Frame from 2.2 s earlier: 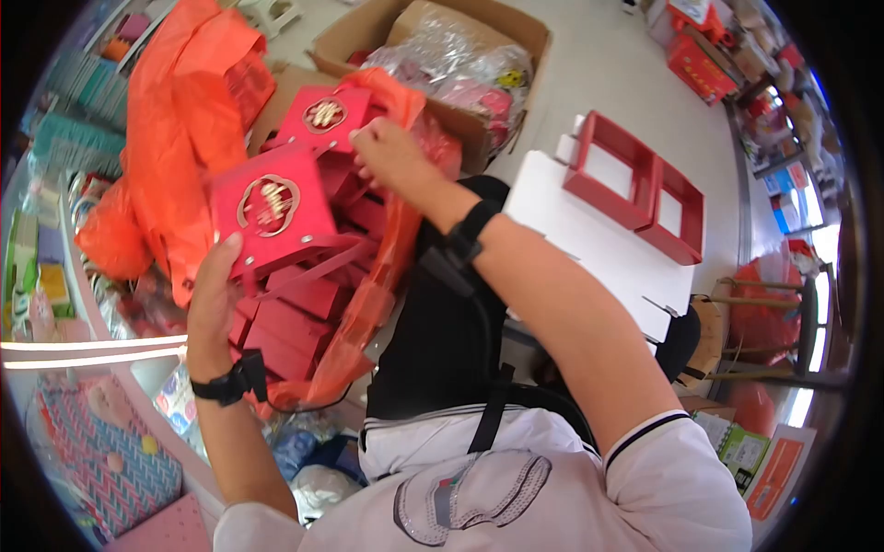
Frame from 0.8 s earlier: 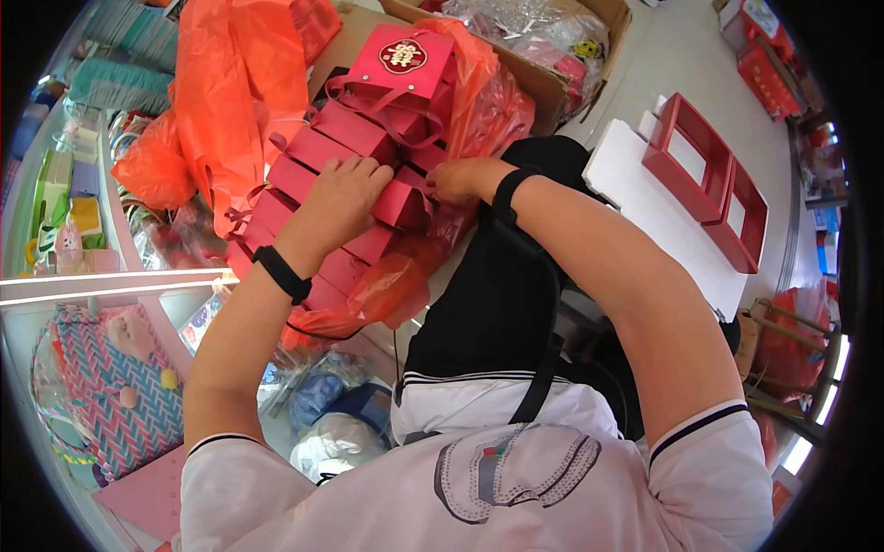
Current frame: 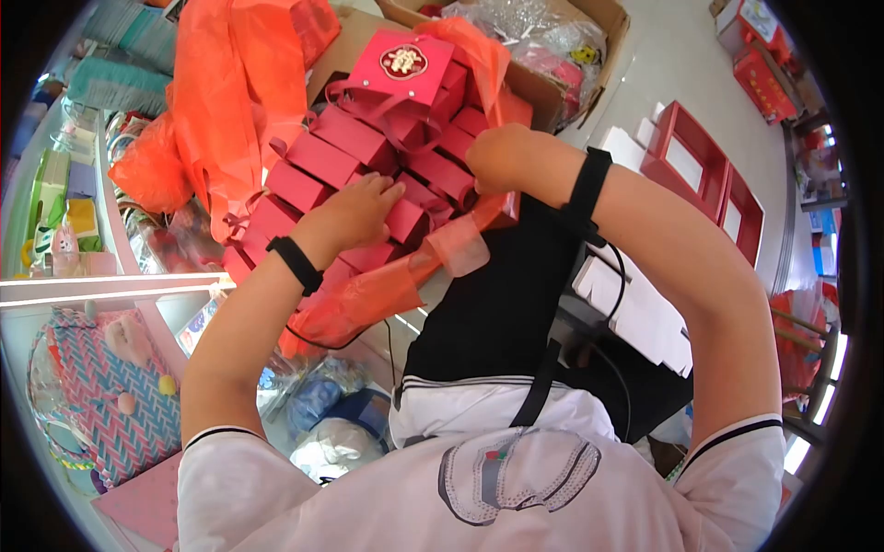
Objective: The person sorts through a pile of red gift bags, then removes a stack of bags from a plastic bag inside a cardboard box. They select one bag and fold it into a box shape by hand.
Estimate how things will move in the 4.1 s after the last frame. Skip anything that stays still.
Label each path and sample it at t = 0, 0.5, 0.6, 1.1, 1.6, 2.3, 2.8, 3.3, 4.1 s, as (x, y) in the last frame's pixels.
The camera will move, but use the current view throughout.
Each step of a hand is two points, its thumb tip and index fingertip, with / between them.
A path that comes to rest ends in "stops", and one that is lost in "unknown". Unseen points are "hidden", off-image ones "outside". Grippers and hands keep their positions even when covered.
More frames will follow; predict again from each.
assembled red gift box: (395, 217) (415, 196) (413, 195) (372, 192) (400, 208) stops
assembled red gift box: (402, 75) (402, 75) (401, 70) (411, 63) (402, 95) (436, 172) (431, 187) (420, 171) hidden
left hand: (386, 221)/(400, 185) (438, 245)/(431, 203) (434, 254)/(431, 204) (433, 240)/(421, 207) (349, 134)/(362, 130) (386, 183)/(419, 125) (403, 202)/(430, 156) (437, 206)/(434, 163) (286, 179)/(269, 165)
right hand: (482, 184)/(490, 172) (452, 132)/(469, 132) (435, 100)/(448, 91) (368, 99)/(355, 85) (404, 86)/(390, 68) (435, 162)/(420, 152) (470, 101)/(441, 80) (409, 124)/(390, 114) (367, 165)/(345, 156)

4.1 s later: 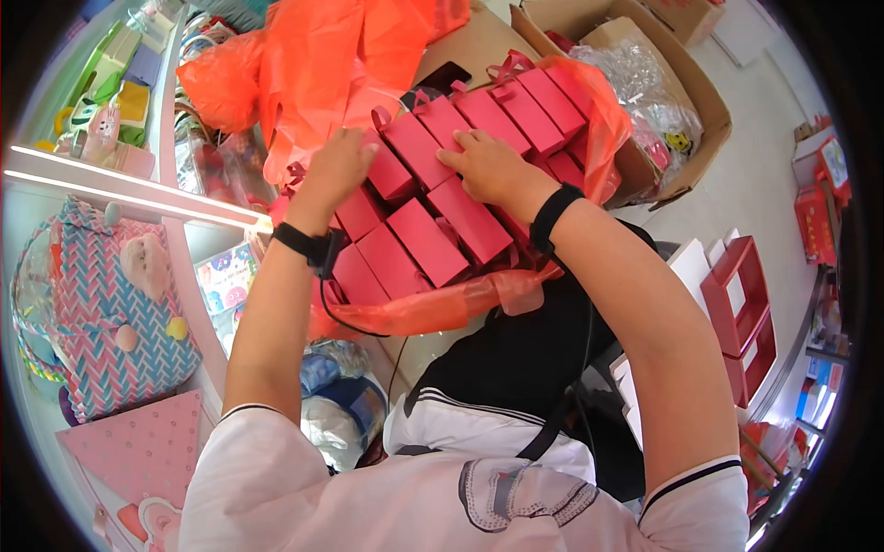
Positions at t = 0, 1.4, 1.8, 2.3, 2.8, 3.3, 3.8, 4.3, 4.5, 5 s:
left hand: (376, 154)/(361, 132) (421, 206)/(408, 186) (504, 196)/(496, 158) (494, 219)/(502, 195) (665, 514)/(698, 361) (758, 126)/(745, 109) (647, 178)/(645, 167) (675, 153)/(669, 152) (655, 73)/(649, 70) (671, 83)/(672, 71)
right hand: (464, 175)/(444, 156) (463, 316)/(445, 283) (521, 249)/(527, 199) (525, 235)/(527, 223) (648, 333)/(644, 291) (700, 402)/(712, 374) (695, 402)/(702, 373) (691, 405)/(700, 376) (692, 403)/(700, 376) (701, 391)/(704, 376)

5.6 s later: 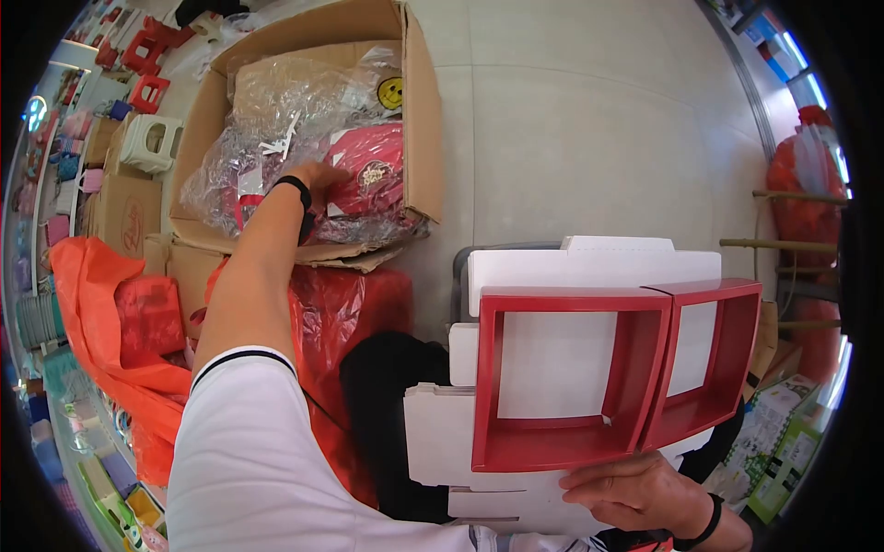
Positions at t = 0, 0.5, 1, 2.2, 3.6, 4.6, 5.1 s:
stack of flat red gift bags: (367, 172) (374, 157) (366, 141) outside (576, 530) (558, 531) (555, 528)
clear plastic packaging bag: (367, 182) (372, 174) (366, 160) outside outside outside (522, 540)
left hand: (346, 174)/(334, 191) (345, 134)/(353, 143) (360, 146)/(360, 149) outside outside/(426, 540) outside outside/(432, 517)
right hand: (592, 500)/(571, 498) (588, 497)/(571, 497) (582, 504)/(570, 502) outside/(680, 533) (688, 543)/(683, 529) outside outside

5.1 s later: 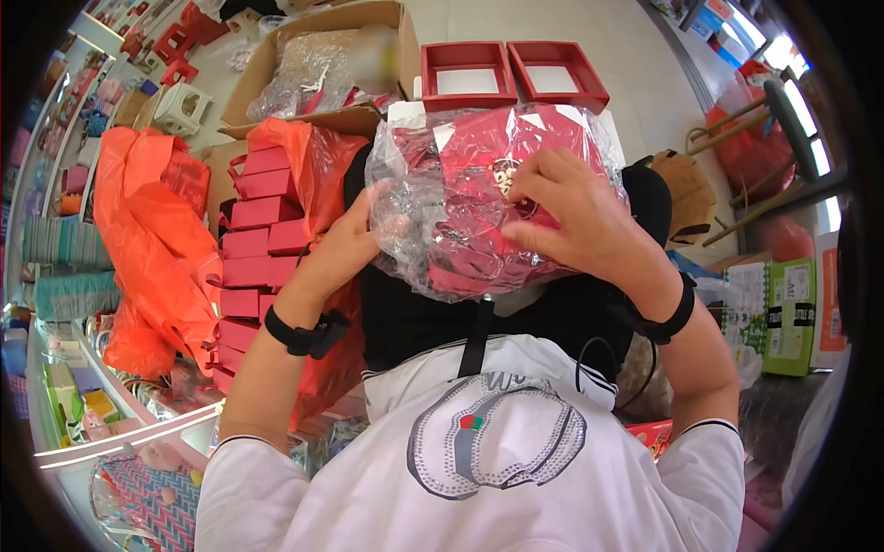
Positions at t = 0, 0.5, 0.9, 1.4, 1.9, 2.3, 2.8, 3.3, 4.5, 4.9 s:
stack of flat red gift bags: (504, 193) (531, 192) (631, 129) (686, 146) (686, 161) (654, 150) (629, 164) (600, 187) (605, 259) (605, 259)
clear plastic packaging bag: (477, 200) (496, 198) (601, 119) (622, 131) (603, 139) (561, 143) (534, 126) (535, 154) (522, 115) (549, 135)
left hand: (400, 215)/(399, 196) (427, 202)/(449, 183) (554, 21)/(567, 60) (563, 82)/(562, 140) (508, 8)/(535, 67) (389, 88)/(411, 119) (524, 288)/(474, 217) (408, 139)/(432, 144) outside outside
right hand: (518, 239)/(521, 198) (539, 298)/(533, 207) (658, 241)/(702, 129) (703, 178)/(703, 107) (687, 222)/(695, 144) (681, 227)/(691, 206) (674, 238)/(681, 230) (664, 246)/(671, 243) (569, 63)/outside (585, 3)/outside

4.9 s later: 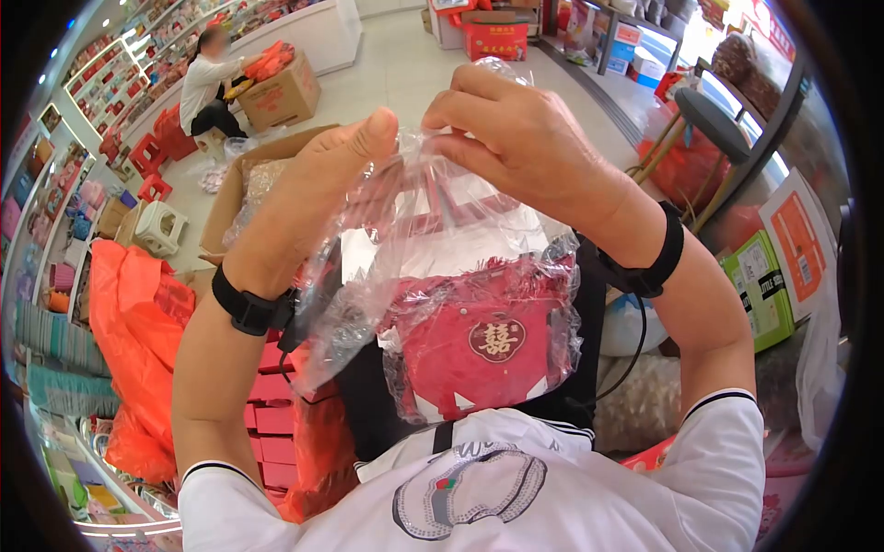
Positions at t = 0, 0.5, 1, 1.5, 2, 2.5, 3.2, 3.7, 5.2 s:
stack of flat red gift bags: (479, 338) (479, 338) (479, 338) (479, 338) (479, 338) (479, 338) (490, 340) (479, 343) (488, 320)
clear plastic packaging bag: (435, 262) (450, 264) (454, 269) (485, 311) (492, 307) (479, 300) (464, 307) (459, 316) (487, 302)
left hand: (382, 101)/(381, 170) (403, 112)/(410, 161) (330, 126)/(331, 150) (490, 267)/(505, 191) (450, 364)/(438, 342) (480, 379)/(469, 331) (481, 405)/(464, 348) (420, 347)/(423, 291) (336, 259)/(358, 264)
right hand: (444, 153)/(435, 120) (466, 161)/(436, 124) (532, 350)/(529, 329) (497, 272)/(491, 248) (533, 298)/(530, 268) (502, 308)/(512, 295) (476, 328)/(485, 280) (476, 339)/(480, 295) (570, 285)/(562, 260)

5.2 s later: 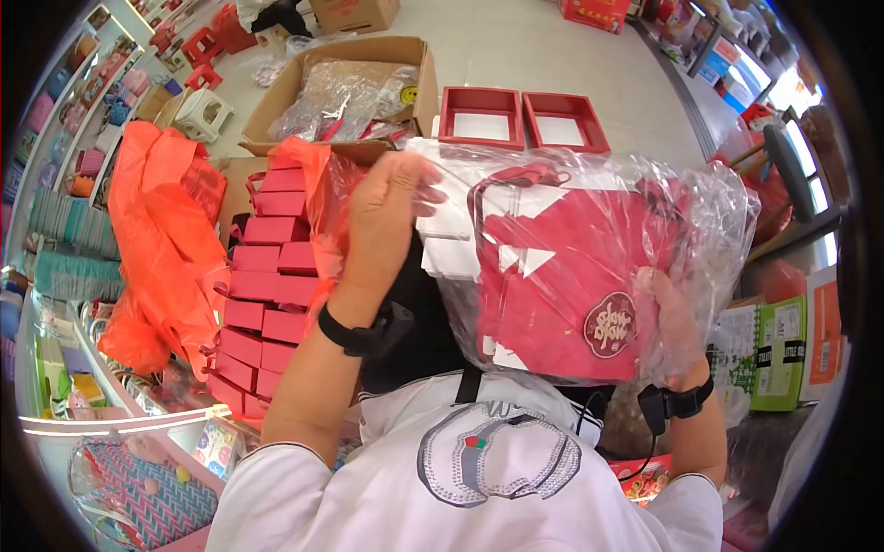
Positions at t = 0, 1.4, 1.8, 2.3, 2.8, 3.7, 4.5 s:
stack of flat red gift bags: (577, 276) (557, 116) (523, 112) (530, 121) (398, 52) (368, 59) (379, 111)
clear plastic packaging bag: (573, 255) (280, 98) (290, 72) (322, 73) (273, 45) (273, 45) hidden
left hand: (411, 160)/(433, 172) (199, 151)/(204, 148) (230, 122)/(233, 119) (246, 105)/(230, 130) (303, 29)/(344, 38) (294, 58)/(320, 55) (301, 124)/(316, 113)
right hand: (648, 268)/(642, 239) (640, 115)/(621, 114) (612, 107)/(600, 107) (613, 114)/(598, 113) (490, 24)/(480, 30) (425, 14)/(417, 28) (473, 139)/(490, 155)

